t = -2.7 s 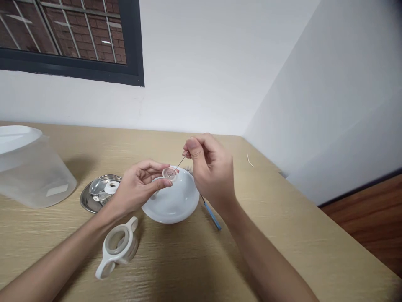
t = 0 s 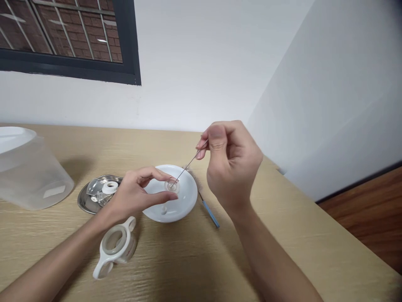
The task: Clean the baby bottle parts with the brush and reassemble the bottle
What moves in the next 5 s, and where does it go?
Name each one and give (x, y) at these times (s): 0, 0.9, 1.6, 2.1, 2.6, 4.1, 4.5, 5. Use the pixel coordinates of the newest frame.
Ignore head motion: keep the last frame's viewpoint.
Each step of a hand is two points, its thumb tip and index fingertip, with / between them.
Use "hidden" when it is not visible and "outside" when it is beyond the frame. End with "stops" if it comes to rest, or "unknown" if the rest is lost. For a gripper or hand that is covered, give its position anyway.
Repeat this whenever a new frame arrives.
clear bottle nipple with weighted straw: (171, 188) (164, 180) (165, 189) (168, 187) (162, 180) (166, 184) (164, 179) (159, 175)
thin wire straw brush: (187, 166) (165, 173) (190, 165) (188, 167) (161, 177) (178, 169) (168, 170) (160, 172)
left hand: (175, 196)/(169, 184) (168, 186)/(156, 181) (169, 194)/(160, 189) (171, 196)/(160, 188) (166, 186)/(155, 180) (171, 195)/(160, 187) (169, 190)/(161, 161) (163, 178)/(156, 159)
right hand: (216, 126)/(205, 141) (167, 156)/(162, 168) (236, 122)/(223, 138) (230, 124)/(217, 138) (160, 159)/(159, 170) (212, 133)/(199, 150) (175, 146)/(171, 158) (161, 156)/(158, 165)

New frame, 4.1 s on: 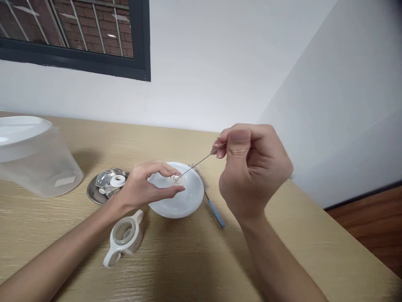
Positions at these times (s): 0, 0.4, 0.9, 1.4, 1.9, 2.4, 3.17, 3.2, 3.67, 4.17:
clear bottle nipple with weighted straw: (177, 180) (175, 175) (172, 170) (171, 166) (175, 173) (177, 177) (178, 175) (178, 175) (173, 169) (171, 173)
thin wire straw brush: (197, 164) (182, 165) (173, 167) (164, 182) (181, 164) (196, 161) (216, 153) (215, 153) (184, 160) (178, 164)
left hand: (181, 191)/(171, 182) (180, 186)/(173, 157) (176, 173)/(168, 154) (173, 172)/(166, 158) (177, 185)/(164, 175) (180, 188)/(170, 177) (180, 189)/(170, 177) (180, 190)/(170, 177) (180, 176)/(166, 168) (177, 182)/(163, 174)
right hand: (235, 129)/(221, 146) (191, 141)/(185, 154) (175, 151)/(171, 160) (177, 151)/(172, 159) (195, 142)/(186, 151) (234, 127)/(219, 137) (280, 112)/(259, 127) (279, 112)/(258, 127) (199, 139)/(191, 148) (188, 146)/(181, 156)

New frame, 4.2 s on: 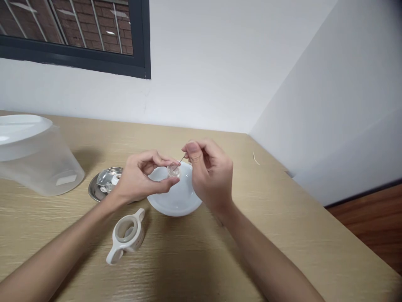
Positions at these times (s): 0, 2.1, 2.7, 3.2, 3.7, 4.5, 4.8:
clear bottle nipple with weighted straw: (173, 171) (129, 183) (126, 189) stops
thin wire straw brush: (180, 162) hidden (234, 131) (194, 158) (186, 183) stops
left hand: (179, 181)/(165, 172) (146, 179)/(141, 175) (126, 141)/(117, 156) (104, 125)/(90, 153) (114, 132)/(102, 156) (113, 165)/(101, 197) (105, 263)/(99, 203)

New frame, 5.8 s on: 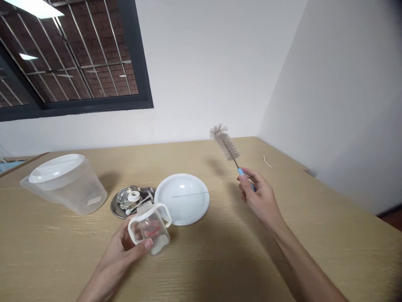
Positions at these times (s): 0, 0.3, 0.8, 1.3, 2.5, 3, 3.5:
blue-handled bottle brush: (236, 162) (228, 165) (205, 194) (204, 206) (205, 212) (205, 216) (205, 216)
clear baby bottle with white handles: (151, 229) (150, 200) (141, 199) (142, 205) (145, 211) stops
left hand: (152, 233)/(148, 216) (150, 206)/(150, 190) (142, 207)/(139, 190) (142, 213)/(143, 194) (139, 219)/(145, 201) (141, 223)/(145, 203) (138, 219)/(146, 206)
right hand: (241, 175)/(238, 170) (236, 176)/(236, 174) (221, 197)/(220, 197) (219, 207)/(215, 205) (218, 212)/(216, 211) (220, 216)/(213, 212) (216, 216)/(216, 216)

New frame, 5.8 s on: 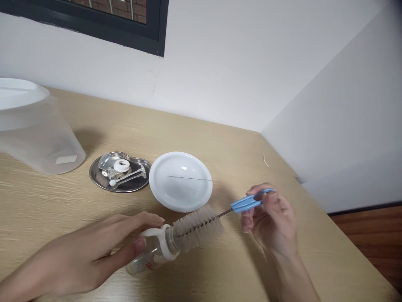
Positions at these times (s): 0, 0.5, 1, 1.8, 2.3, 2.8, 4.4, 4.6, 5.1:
blue-handled bottle brush: (218, 216) (213, 215) (216, 214) (189, 206) (188, 209) (187, 206) (184, 210) (185, 208) (186, 212)
clear baby bottle with white handles: (153, 250) (147, 238) (145, 235) (127, 216) (128, 218) (126, 217) (124, 219) (122, 219) (122, 222)
left hand: (142, 247)/(163, 221) (157, 255)/(162, 219) (153, 250)/(164, 223) (125, 222)/(140, 204) (123, 226)/(141, 205) (124, 227)/(137, 211) (124, 232)/(138, 213) (123, 230)/(137, 210) (123, 235)/(139, 212)
right hand: (268, 191)/(250, 195) (264, 194)/(248, 196) (272, 202)/(251, 200) (227, 206)/(222, 195) (224, 201)/(231, 216) (227, 201)/(221, 201) (223, 194)/(228, 213) (225, 201)/(218, 193) (228, 197)/(225, 207)

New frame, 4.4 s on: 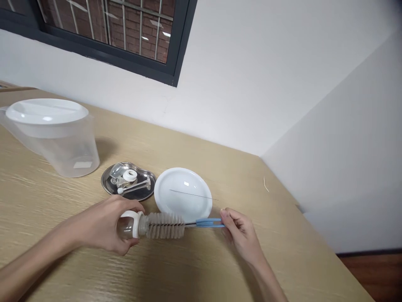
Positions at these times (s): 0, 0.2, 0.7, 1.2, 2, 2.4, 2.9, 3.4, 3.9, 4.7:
right hand: (222, 211)/(226, 232) (223, 218)/(218, 211) (226, 215)/(224, 225) (227, 215)/(220, 220) (221, 213)/(226, 234) (225, 217)/(223, 219) (223, 220)/(219, 211) (224, 217)/(225, 234) (227, 223)/(221, 218) (224, 221)/(219, 214)

